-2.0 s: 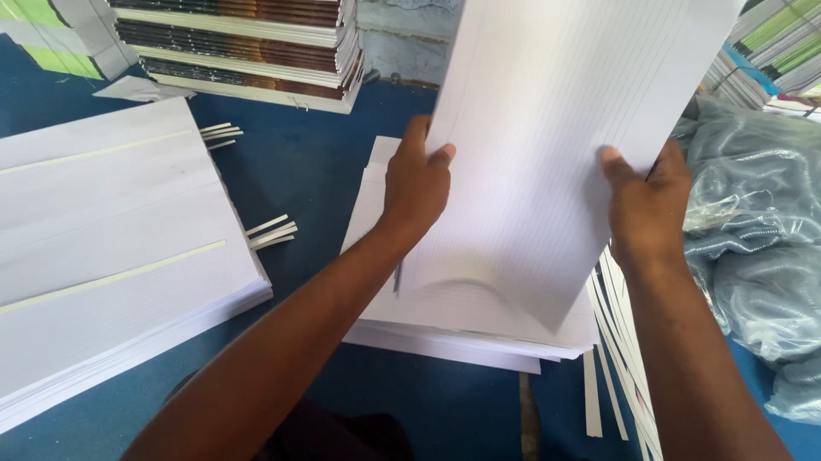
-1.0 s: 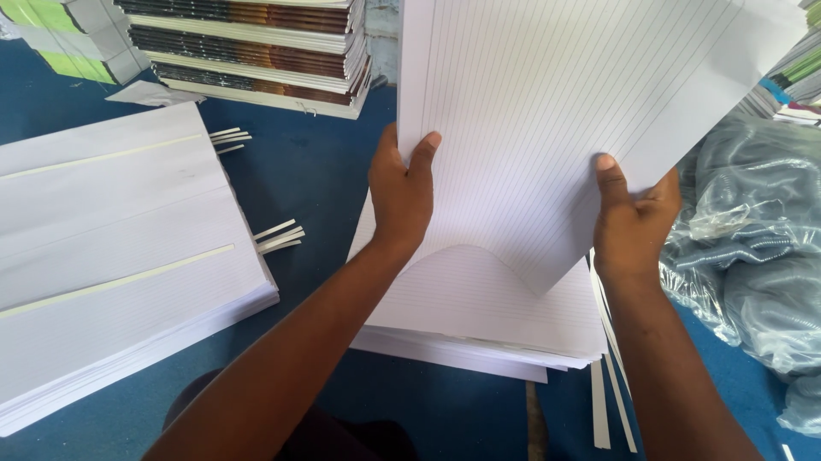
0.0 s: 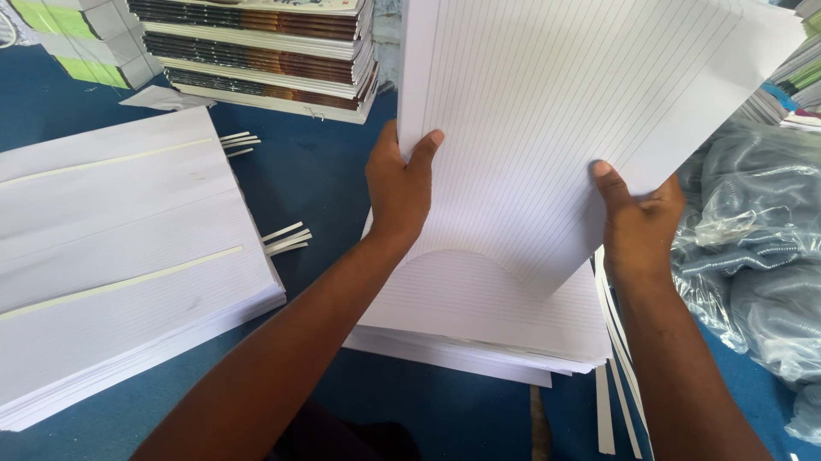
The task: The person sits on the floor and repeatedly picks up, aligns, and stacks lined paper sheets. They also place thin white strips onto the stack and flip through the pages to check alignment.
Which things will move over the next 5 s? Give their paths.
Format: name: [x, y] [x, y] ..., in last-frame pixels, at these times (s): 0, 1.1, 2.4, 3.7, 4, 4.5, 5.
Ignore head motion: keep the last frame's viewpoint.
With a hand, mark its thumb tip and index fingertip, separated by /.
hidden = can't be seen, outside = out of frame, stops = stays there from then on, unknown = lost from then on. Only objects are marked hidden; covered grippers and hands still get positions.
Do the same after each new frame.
bundle of lined paper sheets: [545, 128] [533, 135] [493, 246] [479, 273] stops
left hand: [439, 132]/[425, 124] [420, 169]/[408, 160] [441, 183]/[429, 157] [515, 368]/[522, 398] [398, 341]/[416, 356] [396, 318]/[397, 330] [386, 278]/[385, 293]
right hand: [596, 167]/[626, 146] [592, 169]/[607, 148] [557, 270]/[564, 268] [540, 298]/[543, 296] [538, 299]/[542, 303] [581, 290]/[580, 304] [630, 261]/[617, 277]

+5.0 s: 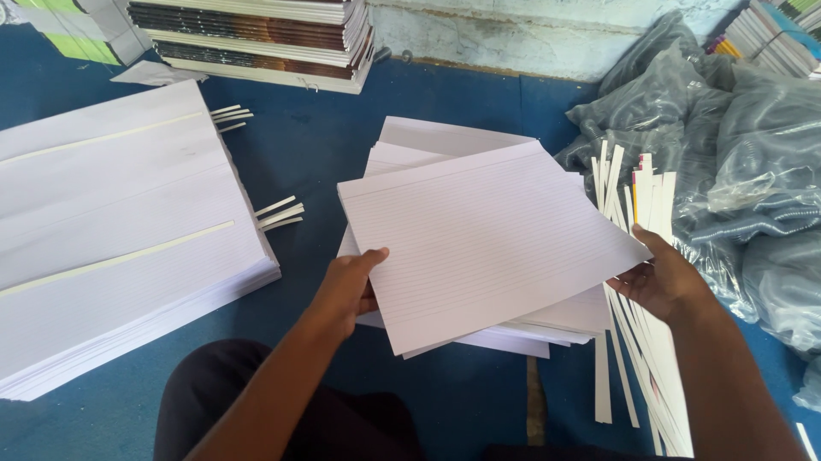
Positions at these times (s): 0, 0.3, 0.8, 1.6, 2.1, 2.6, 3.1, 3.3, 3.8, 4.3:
bundle of lined paper sheets: [481, 243] [484, 239] [470, 224] [469, 229] [470, 229] [464, 231] stops
left hand: [381, 251]/[383, 267] [379, 239]/[375, 240] [372, 185]/[369, 189] [352, 218]/[357, 226] [336, 265]/[355, 255] [347, 271]/[356, 252] [353, 266]/[354, 254] [352, 266]/[354, 256] [349, 264]/[354, 256] [340, 252]/[355, 258]
right hand: [637, 229]/[623, 246] [612, 243]/[616, 247] [591, 273]/[592, 281] [585, 284]/[609, 297] [407, 285]/[421, 262] [368, 300]/[374, 276] [369, 297]/[377, 291] [370, 298]/[380, 297] [368, 312]/[375, 292] [504, 244]/[512, 239]

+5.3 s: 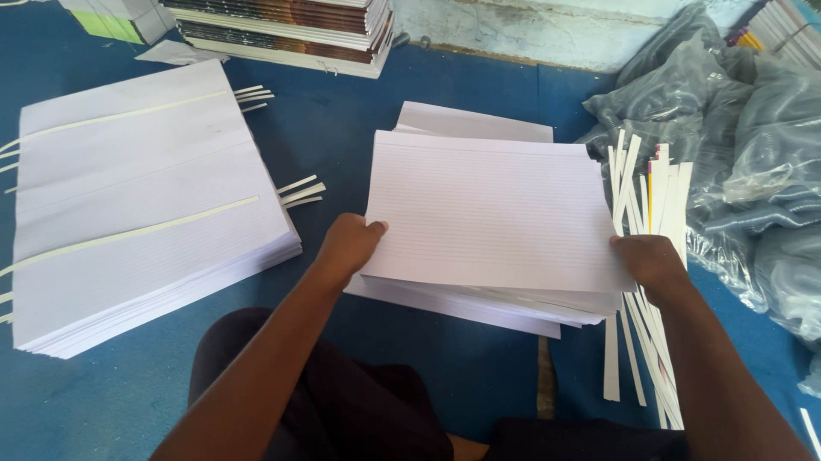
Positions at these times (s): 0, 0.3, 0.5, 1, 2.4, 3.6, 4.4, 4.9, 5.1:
left hand: [383, 223]/[378, 241] [386, 215]/[378, 229] [388, 200]/[378, 214] [377, 201]/[372, 199] [394, 200]/[383, 183] [389, 195]/[394, 176] [387, 195]/[391, 178] [388, 195]/[386, 182] [390, 194]/[387, 183]
right hand: [615, 238]/[619, 246] [612, 239]/[622, 251] [605, 237]/[617, 241] [606, 225]/[613, 237] [597, 240]/[612, 253] [608, 234]/[613, 240] [588, 189]/[599, 193] [603, 171]/[610, 182] [590, 196]/[595, 212]

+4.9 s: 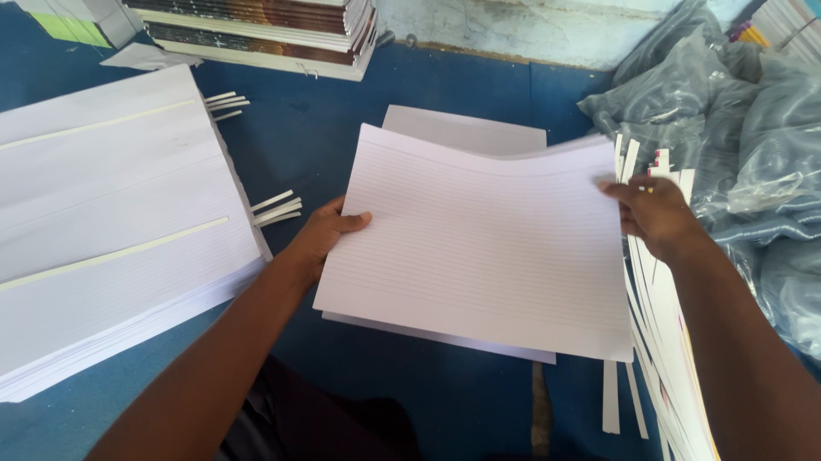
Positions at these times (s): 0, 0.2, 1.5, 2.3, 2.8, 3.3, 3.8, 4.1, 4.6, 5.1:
bundle of lined paper sheets: [481, 243] [479, 242] [538, 145] [541, 150] [541, 148] [543, 141] [541, 146] stops
left hand: [371, 216]/[369, 199] [373, 215]/[371, 200] [392, 156]/[388, 130] [394, 151]/[375, 126] [400, 154]/[385, 134] [395, 147]/[386, 131] [402, 155]/[379, 137] [400, 154]/[382, 133] [396, 147]/[372, 123] [395, 152]/[376, 128]
right hand: [605, 183]/[613, 193] [591, 211]/[597, 225] [654, 185]/[675, 163] [657, 200]/[683, 172] [650, 194]/[673, 172] [661, 186]/[689, 168] [657, 187]/[673, 163] [671, 184]/[687, 158] [658, 193]/[669, 171] [659, 195]/[687, 162]

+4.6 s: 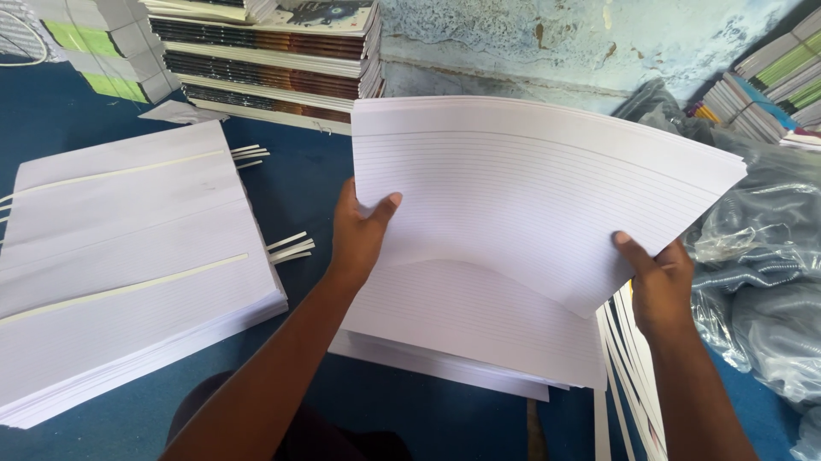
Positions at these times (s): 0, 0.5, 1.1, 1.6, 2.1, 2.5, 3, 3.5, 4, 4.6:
bundle of lined paper sheets: [517, 196] [516, 199] [519, 198] [519, 199] [516, 198] [507, 249] [486, 285] [480, 285] [483, 279] [479, 278]
left hand: [399, 193]/[379, 173] [398, 198]/[383, 177] [398, 198]/[387, 184] [402, 197]/[388, 185] [399, 186]/[386, 176] [411, 187]/[384, 184] [400, 232]/[381, 231] [400, 225]/[380, 232] [393, 233]/[379, 233] [385, 235]/[376, 236]
right hand: [619, 238]/[630, 221] [620, 240]/[643, 213] [623, 235]/[629, 223] [617, 240]/[631, 224] [615, 239]/[626, 226] [615, 236]/[627, 242] [581, 280]/[594, 281] [583, 275]/[590, 288] [590, 279]/[592, 283] [594, 285]/[592, 287]

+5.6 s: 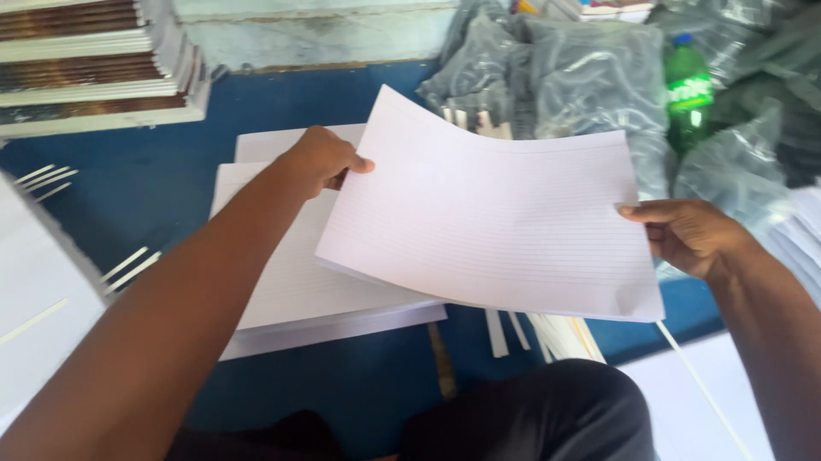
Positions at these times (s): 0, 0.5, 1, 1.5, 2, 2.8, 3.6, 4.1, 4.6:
bundle of lined paper sheets: [494, 218] [687, 309] [792, 430] [781, 450] [814, 416] [750, 296] [475, 213] [410, 223] [375, 225]
left hand: [371, 165]/[362, 162] [573, 195]/[561, 186] [693, 269]/[677, 254] [698, 295]/[682, 271] [729, 235]/[710, 205] [640, 147]/[620, 119] [340, 168]/[335, 163] [283, 247]/[288, 245] [292, 307]/[299, 302]
right hand: [625, 207]/[620, 211] outside outside outside outside outside [612, 185]/[610, 190] [511, 152]/[515, 146] [441, 119]/[444, 102]

